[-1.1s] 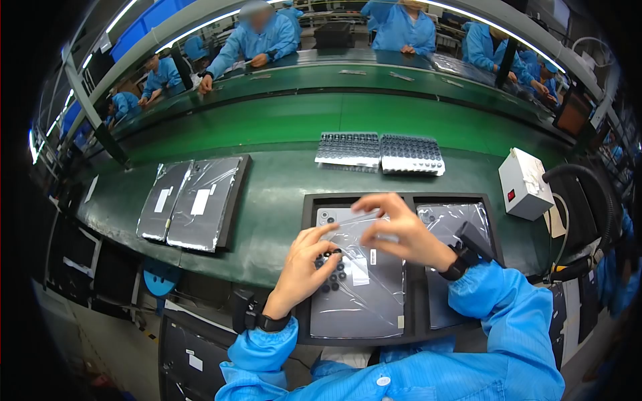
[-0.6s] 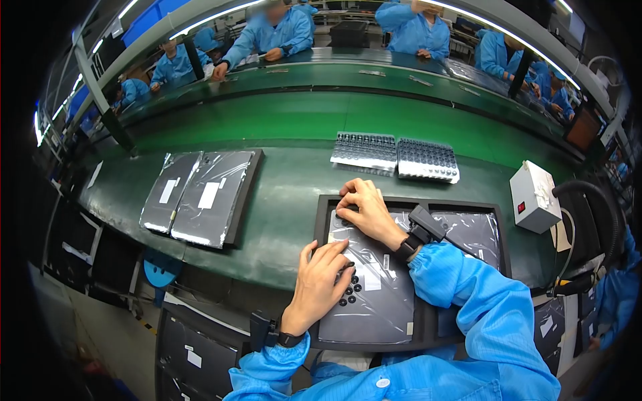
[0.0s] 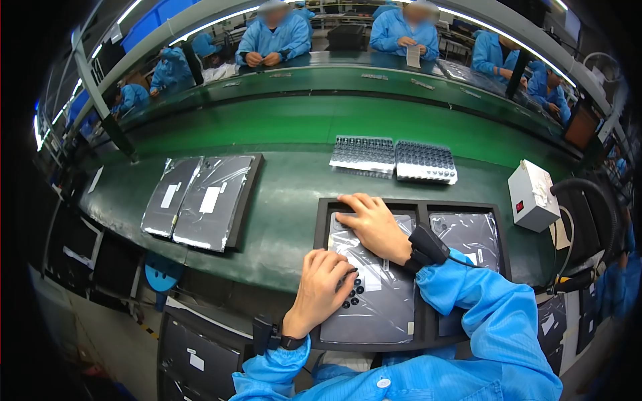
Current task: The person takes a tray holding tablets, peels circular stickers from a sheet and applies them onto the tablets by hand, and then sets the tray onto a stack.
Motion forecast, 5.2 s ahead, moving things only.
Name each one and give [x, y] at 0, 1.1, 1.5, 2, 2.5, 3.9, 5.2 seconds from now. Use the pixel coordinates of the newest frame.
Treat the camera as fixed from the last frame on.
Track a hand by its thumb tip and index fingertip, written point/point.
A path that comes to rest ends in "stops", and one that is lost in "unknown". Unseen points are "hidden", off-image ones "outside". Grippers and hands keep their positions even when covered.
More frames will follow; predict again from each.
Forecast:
black foam tray with two tablets: [416, 275] [416, 275] [417, 274] [388, 304] [208, 389] hidden [200, 386]
clear sheet of round black stickers: [355, 291] [313, 345] [344, 324] [317, 368] outside [369, 341] [430, 342]
left hand: [351, 275]/[348, 270] [310, 313]/[306, 315] [315, 312]/[318, 315] [290, 361]/[289, 358] outside [350, 335]/[349, 335] [428, 333]/[425, 334]
right hand: [352, 226]/[340, 218] [460, 241]/[463, 220] [497, 306]/[507, 286] [484, 331]/[488, 317] [277, 368]/[267, 342] [450, 334]/[452, 321] [546, 258]/[546, 256]

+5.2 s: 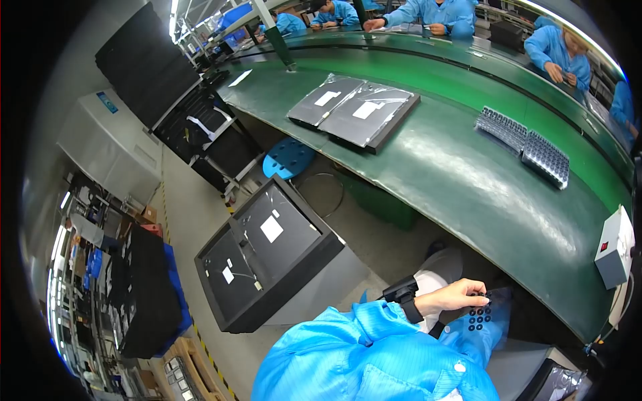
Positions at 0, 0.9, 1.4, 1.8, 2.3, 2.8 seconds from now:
clear sheet of round black stickers: [483, 314] [479, 340] [509, 377] [531, 387] outside outside
black foam tray with two film-covered tablets: [555, 385] [555, 385] [555, 385] outside outside outside
left hand: [488, 302]/[484, 304] [484, 327]/[478, 325] [520, 366]/[520, 367] [543, 378]/[540, 378] [526, 394]/[523, 392] [513, 397]/[513, 392]
right hand: [594, 333]/[595, 331] [588, 317]/[584, 317] unknown

